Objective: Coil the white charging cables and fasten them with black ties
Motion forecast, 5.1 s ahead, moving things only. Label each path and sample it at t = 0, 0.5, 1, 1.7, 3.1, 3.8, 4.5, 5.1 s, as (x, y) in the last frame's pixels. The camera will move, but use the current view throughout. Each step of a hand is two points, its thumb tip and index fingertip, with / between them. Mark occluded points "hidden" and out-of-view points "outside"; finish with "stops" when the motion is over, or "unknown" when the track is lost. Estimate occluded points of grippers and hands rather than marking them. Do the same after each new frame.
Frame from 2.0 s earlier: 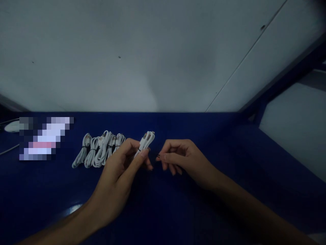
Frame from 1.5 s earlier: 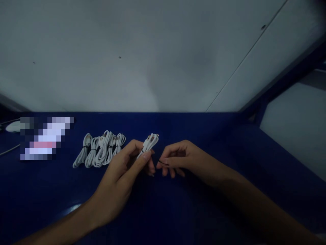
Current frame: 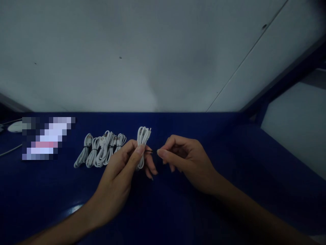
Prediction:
white charging cable: (142, 147) (145, 152) (148, 152) (147, 151) (148, 150) (145, 148) (142, 145) (149, 152)
black twist tie: (152, 152) (154, 152) (157, 150) (156, 149) (159, 146) (161, 146) (156, 150) (159, 149)
left hand: (148, 145)/(156, 159) (152, 150)/(149, 162) (156, 153)/(154, 165) (154, 151)/(152, 161) (155, 152)/(158, 153) (150, 148)/(156, 151) (149, 147)/(148, 154) (155, 152)/(152, 164)
right hand: (157, 152)/(164, 158) (160, 152)/(160, 156) (162, 147)/(162, 149) (164, 149)/(161, 151) (166, 143)/(165, 146) (165, 145)/(166, 150) (162, 150)/(160, 153) (166, 144)/(164, 150)

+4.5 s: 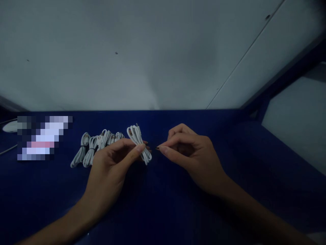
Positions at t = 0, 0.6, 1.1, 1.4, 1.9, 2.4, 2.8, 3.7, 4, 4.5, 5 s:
white charging cable: (140, 144) (147, 151) (150, 153) (153, 158) (147, 151) (147, 151) (152, 155) (145, 150) (145, 149) (146, 148) (150, 151)
black twist tie: (154, 148) (158, 148) (160, 146) (166, 143) (161, 148) (160, 149) (166, 150) (162, 145) (157, 152) (157, 157) (160, 150)
left hand: (147, 146)/(146, 153) (154, 151)/(151, 163) (157, 157)/(158, 159) (157, 161)/(161, 161) (154, 154)/(158, 153) (153, 151)/(159, 152) (157, 159)/(161, 164) (152, 154)/(155, 151) (152, 152)/(155, 150) (153, 151)/(156, 150) (154, 155)/(153, 159)
right hand: (160, 149)/(159, 152) (164, 143)/(162, 149) (165, 139)/(164, 145) (176, 127)/(175, 134) (163, 148)/(166, 152) (162, 146)/(164, 151) (164, 146)/(165, 149) (160, 151)/(163, 156) (158, 157)/(161, 161) (159, 167)/(166, 168) (164, 146)/(165, 151)

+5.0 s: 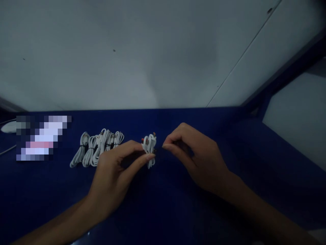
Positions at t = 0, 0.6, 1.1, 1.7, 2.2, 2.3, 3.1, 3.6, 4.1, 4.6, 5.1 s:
white charging cable: (150, 150) (152, 152) (153, 155) (148, 152) (123, 144) (115, 141) (114, 143) (115, 143) (123, 146) (131, 149) (130, 149)
black twist tie: (160, 149) (164, 149) (165, 152) (159, 149) (166, 141) (167, 138) (154, 146) (154, 153) (151, 150) (152, 159) (151, 160)
left hand: (154, 153)/(153, 158) (157, 156)/(156, 162) (157, 160)/(160, 164) (148, 146)/(159, 152) (116, 124)/(139, 149) (105, 117)/(134, 135) (141, 135)/(144, 143) (137, 134)/(144, 144) (144, 139)/(148, 149) (152, 144)/(149, 162) (149, 143)/(149, 161)
right hand: (164, 144)/(165, 150) (167, 143)/(169, 148) (171, 147)/(173, 151) (168, 146)/(169, 151) (168, 139)/(171, 143) (170, 135)/(172, 140) (159, 149)/(163, 153) (157, 157)/(163, 159) (159, 154)/(157, 153) (154, 161)/(155, 163) (154, 164)/(152, 165)

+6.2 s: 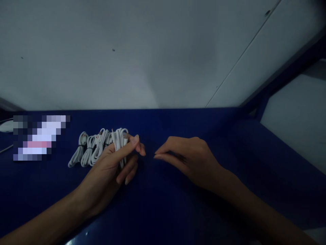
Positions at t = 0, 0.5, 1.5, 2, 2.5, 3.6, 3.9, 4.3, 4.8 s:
white charging cable: (121, 146) (123, 146) (131, 154) (131, 154) (131, 155) (130, 158) (131, 160) (131, 159) (127, 156)
black twist tie: (150, 156) (147, 151) (155, 155) (153, 153) (152, 157) (149, 162) (149, 166) (150, 168) (148, 163)
left hand: (139, 136)/(143, 153) (141, 137)/(144, 155) (151, 150)/(147, 175) (151, 148)/(148, 172) (151, 146)/(148, 169) (147, 144)/(144, 169) (148, 146)/(148, 171) (150, 146)/(149, 171) (148, 144)/(146, 166)
right hand: (156, 158)/(157, 159) (157, 156)/(152, 154) (157, 152)/(159, 157) (156, 153)/(157, 156) (154, 156)/(157, 160) (151, 161)/(153, 166) (152, 165)/(152, 169) (152, 169)/(152, 179) (151, 169)/(149, 182)

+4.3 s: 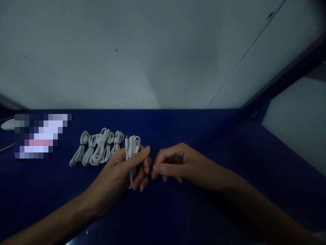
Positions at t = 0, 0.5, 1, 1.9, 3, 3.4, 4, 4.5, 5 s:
white charging cable: (132, 159) (129, 156) (126, 155) (125, 155) (131, 157) (131, 158) (132, 159) (142, 164) (145, 166)
black twist tie: (151, 168) (150, 163) (149, 157) (157, 144) (162, 143) hidden hidden hidden hidden
left hand: (152, 147)/(150, 171) (150, 144)/(147, 166) (145, 140)/(145, 160) (143, 140)/(152, 144) (144, 144)/(152, 147) (143, 146)/(150, 149) (143, 147)/(150, 150) (153, 150)/(161, 157) (153, 150)/(159, 139)
right hand: (153, 169)/(153, 179) (152, 169)/(150, 182) (152, 165)/(149, 167) (161, 145)/(160, 143) (169, 142)/(169, 148) (166, 147)/(169, 150) (165, 144)/(173, 156) (159, 149)/(160, 156) (153, 156)/(146, 158)

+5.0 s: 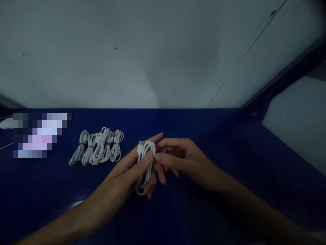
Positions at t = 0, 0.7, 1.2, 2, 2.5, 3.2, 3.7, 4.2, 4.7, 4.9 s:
white charging cable: (145, 166) (148, 168) (148, 169) (154, 167) (157, 167) (155, 166) (159, 166) (155, 160) (150, 159) (147, 157)
left hand: (153, 150)/(160, 138) (151, 143)/(160, 137) (150, 145)/(161, 141) (158, 159)/(159, 154) (145, 143)/(161, 149) (159, 158)/(157, 146) (162, 167)/(157, 149) (156, 162)/(152, 142) (152, 155)/(151, 140) (150, 155)/(151, 142)
right hand: (153, 155)/(146, 158) (150, 160)/(150, 160) (153, 156)/(152, 160) (154, 156)/(160, 159) (156, 147)/(158, 156) (152, 159)/(156, 155) (153, 156)/(159, 156) (156, 151)/(160, 136) (155, 150)/(163, 147) (149, 161)/(157, 159)

